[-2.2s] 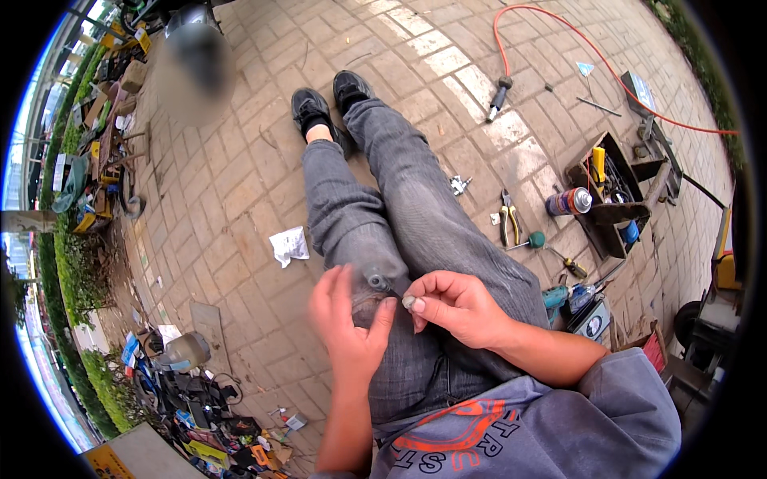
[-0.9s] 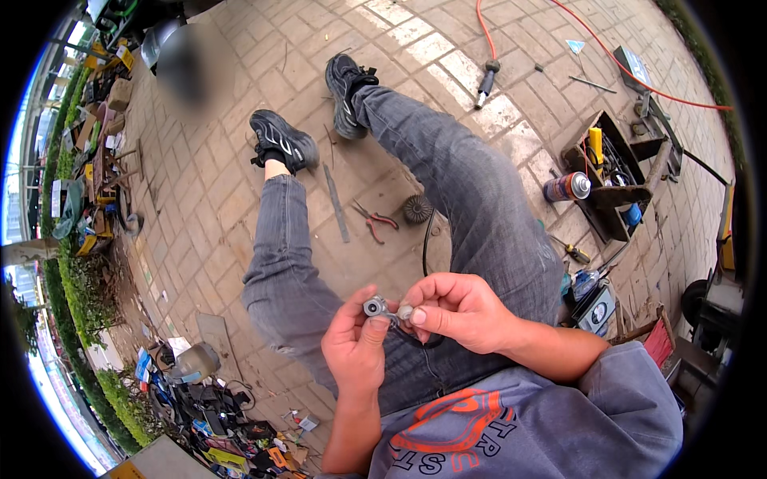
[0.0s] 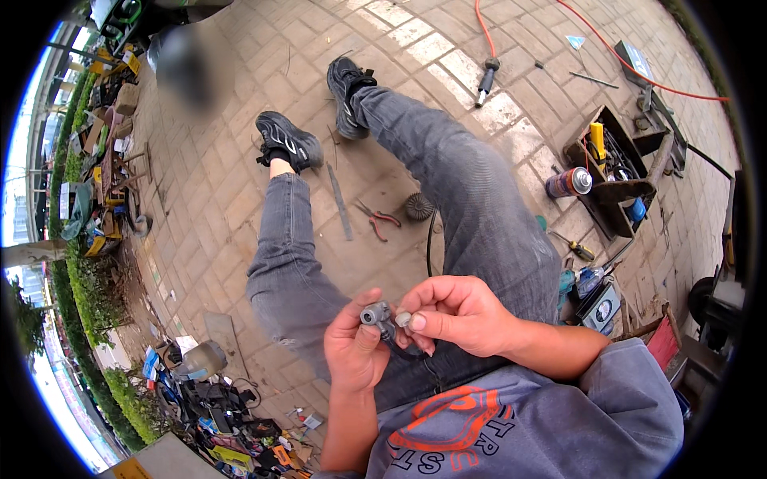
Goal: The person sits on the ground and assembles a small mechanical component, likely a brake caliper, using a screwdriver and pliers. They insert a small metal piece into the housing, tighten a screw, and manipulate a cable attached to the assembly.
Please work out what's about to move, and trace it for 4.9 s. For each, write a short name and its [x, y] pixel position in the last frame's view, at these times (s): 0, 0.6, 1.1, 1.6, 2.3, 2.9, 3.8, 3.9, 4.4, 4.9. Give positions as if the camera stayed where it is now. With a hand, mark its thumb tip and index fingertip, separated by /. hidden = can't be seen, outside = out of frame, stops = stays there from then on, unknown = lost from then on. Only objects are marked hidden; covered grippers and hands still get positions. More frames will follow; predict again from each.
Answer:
gray metal housing: [375, 314] [418, 375] [372, 367] [394, 348] [365, 281] [369, 322] [392, 348] [397, 348] [404, 359] [399, 352]
small round bushing: [404, 319] [444, 366] [424, 393] [444, 358] [424, 309] [405, 311] [409, 324] [408, 324] [412, 317] [410, 317]
black hose with metal end fitting: [405, 352] [454, 410] [458, 327] [426, 349] [404, 307] [416, 235] [404, 268] [404, 270] [401, 273] [404, 264]
left hand: [370, 330]/[373, 291] [427, 387]/[401, 354] [403, 373]/[371, 343] [405, 386]/[389, 321] [347, 292]/[356, 257] [398, 318]/[391, 302] [416, 330]/[397, 321] [419, 330]/[400, 320] [418, 325]/[401, 323] [407, 324]/[393, 309]
right hand: [415, 319]/[400, 316] [458, 364]/[436, 361] [432, 398]/[429, 385] [451, 357]/[446, 358] [431, 308]/[419, 304] [416, 311]/[405, 305] [417, 329]/[416, 321] [417, 328]/[415, 325] [419, 311]/[416, 320] [420, 317]/[415, 318]

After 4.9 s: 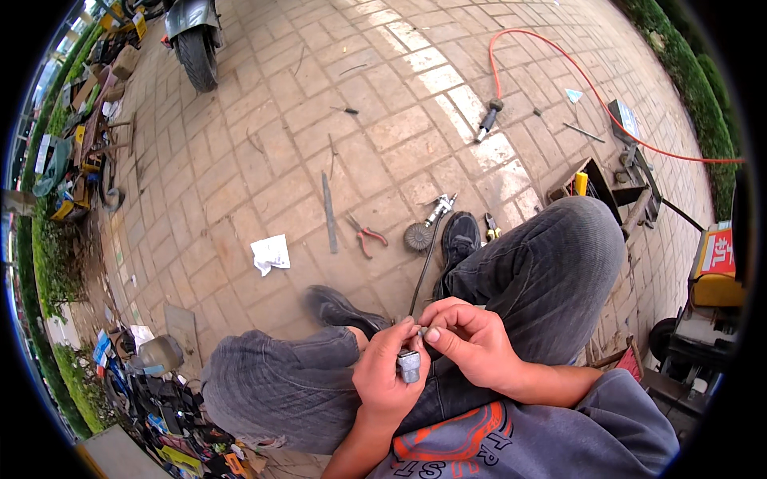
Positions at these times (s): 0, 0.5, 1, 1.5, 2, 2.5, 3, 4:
gray metal housing: [409, 365] [347, 364] [355, 359] [359, 354] [364, 349] [367, 350] [393, 342] [399, 340]
small round bushing: [423, 332] [428, 344] [431, 345] [427, 339] [424, 342] [432, 337] [429, 343] [409, 347]
black hose with metal end fitting: [419, 281] [426, 286] [429, 282] [432, 280] [430, 279] [434, 278] [436, 279] [426, 289]
left hand: [416, 339]/[408, 324] [379, 345]/[374, 338] [388, 350]/[385, 345] [392, 342]/[389, 333] [394, 340]/[390, 330] [397, 350]/[395, 343] [357, 324]/[402, 332] [370, 333]/[400, 323]
right hand: [434, 332]/[426, 333] [444, 334]/[433, 343] [444, 338]/[433, 336] [440, 336]/[422, 327] [434, 338]/[419, 329] [444, 339]/[432, 327] [437, 343]/[429, 336] [419, 352]/[418, 342]

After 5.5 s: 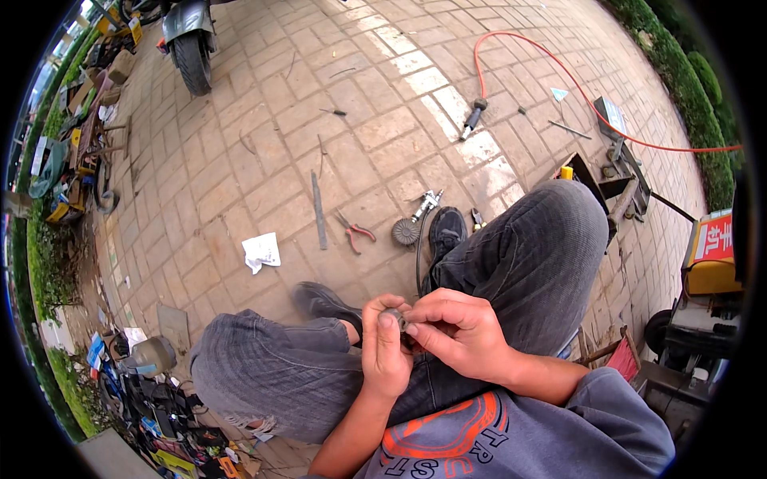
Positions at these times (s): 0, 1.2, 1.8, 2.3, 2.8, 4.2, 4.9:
gray metal housing: [394, 320] [399, 312] [410, 305] [410, 315] [416, 310] stops
left hand: [381, 315]/[397, 301] [408, 319]/[402, 287] [409, 315]/[403, 293] [412, 324]/[407, 304] [396, 315]/[402, 300] [406, 323]/[402, 305] [409, 324]/[401, 307]
right hand: [414, 332]/[410, 318] [425, 318]/[419, 302] [421, 300]/[417, 300] [427, 310]/[423, 308] [428, 312]/[422, 291] [426, 314]/[414, 292] [426, 309]/[408, 294]

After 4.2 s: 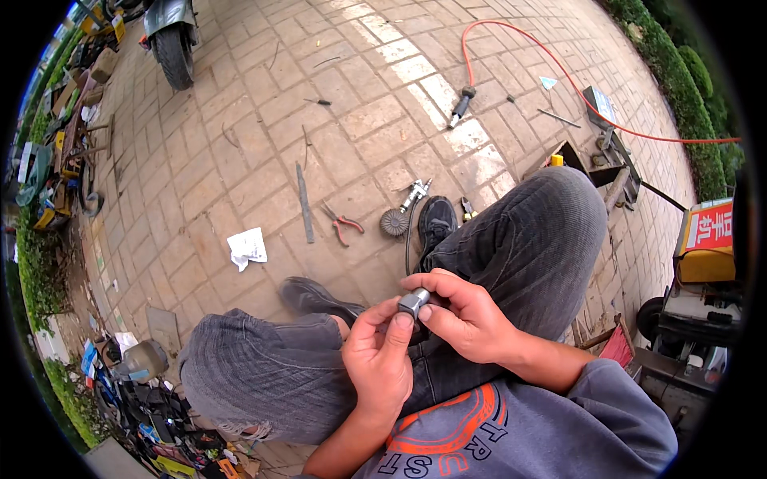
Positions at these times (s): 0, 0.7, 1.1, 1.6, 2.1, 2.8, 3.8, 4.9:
gray metal housing: [412, 303] [412, 303] [400, 313] [329, 305] [324, 267] [335, 248] [348, 258] [349, 259]
black hose with metal end fitting: [407, 249] [413, 250] [425, 251] [406, 332] [362, 300] [352, 293] [387, 291] [385, 296]
red-handled needle-nose pliers: [340, 223] [340, 223] [340, 223] [340, 223] [340, 223] [340, 223] [379, 246] [379, 243]
left hand: [401, 319]/[395, 300] [403, 320]/[394, 302] [389, 327]/[393, 308] [311, 318]/[326, 311] [304, 263]/[315, 265] [346, 246]/[341, 251] [359, 250]/[348, 250] [362, 251]/[347, 254]
right hand: [421, 310]/[407, 286] [420, 304]/[401, 288] [407, 322]/[396, 295] [578, 294]/[560, 272] [445, 209]/[443, 207] [359, 221]/[359, 212] [391, 251]/[399, 260] [391, 256]/[397, 250]

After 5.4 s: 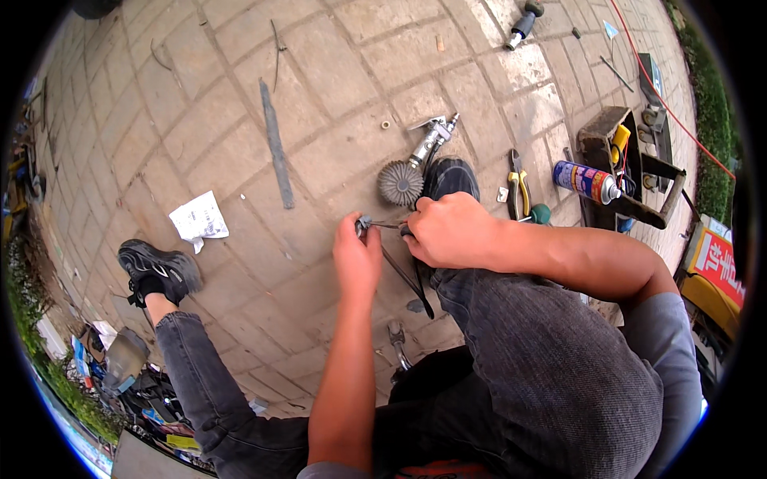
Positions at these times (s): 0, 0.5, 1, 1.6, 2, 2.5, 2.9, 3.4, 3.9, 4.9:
gray metal housing: [362, 226] [365, 220] [365, 215] [388, 220] [392, 225] [390, 225] [369, 224] [371, 226] [352, 220] [381, 220]
black hose with metal end fitting: [415, 290] [426, 303] [410, 302] [410, 308] [411, 313] [425, 313] [414, 306] [409, 307] [401, 302] [411, 302]
red-handled needle-nose pliers: [404, 228] [415, 224] [418, 219] [386, 200] [387, 201] [391, 197] [437, 233] [440, 234] [429, 216] [406, 145]
left hand: [372, 227]/[359, 216] [379, 222]/[370, 222] [373, 221]/[368, 211] [356, 210]/[397, 219] [360, 210]/[405, 230] [359, 216]/[405, 217] [322, 227]/[384, 210] [328, 227]/[386, 213] [321, 217]/[366, 208] [387, 225]/[390, 217]
right hand: [416, 242]/[430, 231] [420, 233]/[437, 233] [430, 233]/[438, 225] [401, 234]/[389, 215] [402, 238]/[389, 217] [408, 234]/[396, 209] [452, 252]/[467, 240] [456, 255]/[467, 242] [444, 232]/[452, 218] [390, 217]/[386, 208]

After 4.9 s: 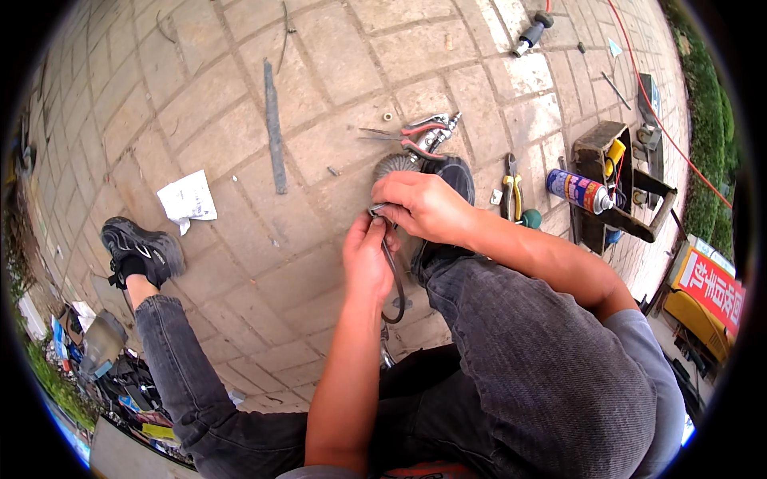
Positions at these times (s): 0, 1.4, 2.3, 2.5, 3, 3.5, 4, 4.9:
gray metal housing: [376, 212] [349, 211] [316, 248] [316, 248] [316, 248] [316, 248] [316, 248] [317, 294]
small round bushing: [387, 117] [387, 117] [387, 117] [387, 117] [387, 117] [373, 161] [358, 212] [373, 243]
black hose with metal end fitting: [400, 297] [423, 280] [410, 296] [397, 326] [407, 273] [402, 293] [361, 311] [361, 311]
left hand: [381, 218]/[385, 210] [327, 216]/[342, 199] [354, 251]/[360, 236] [343, 289]/[345, 275] [365, 341]/[356, 331] [431, 402]/[439, 390] [295, 281]/[262, 277] [301, 291]/[318, 280]
right hand: [386, 209]/[383, 200] [367, 232]/[377, 247] [366, 255]/[366, 264] [367, 283]/[363, 286] [409, 143]/[408, 139] [399, 122]/[392, 118] [365, 208]/[353, 209] [380, 245]/[366, 239]

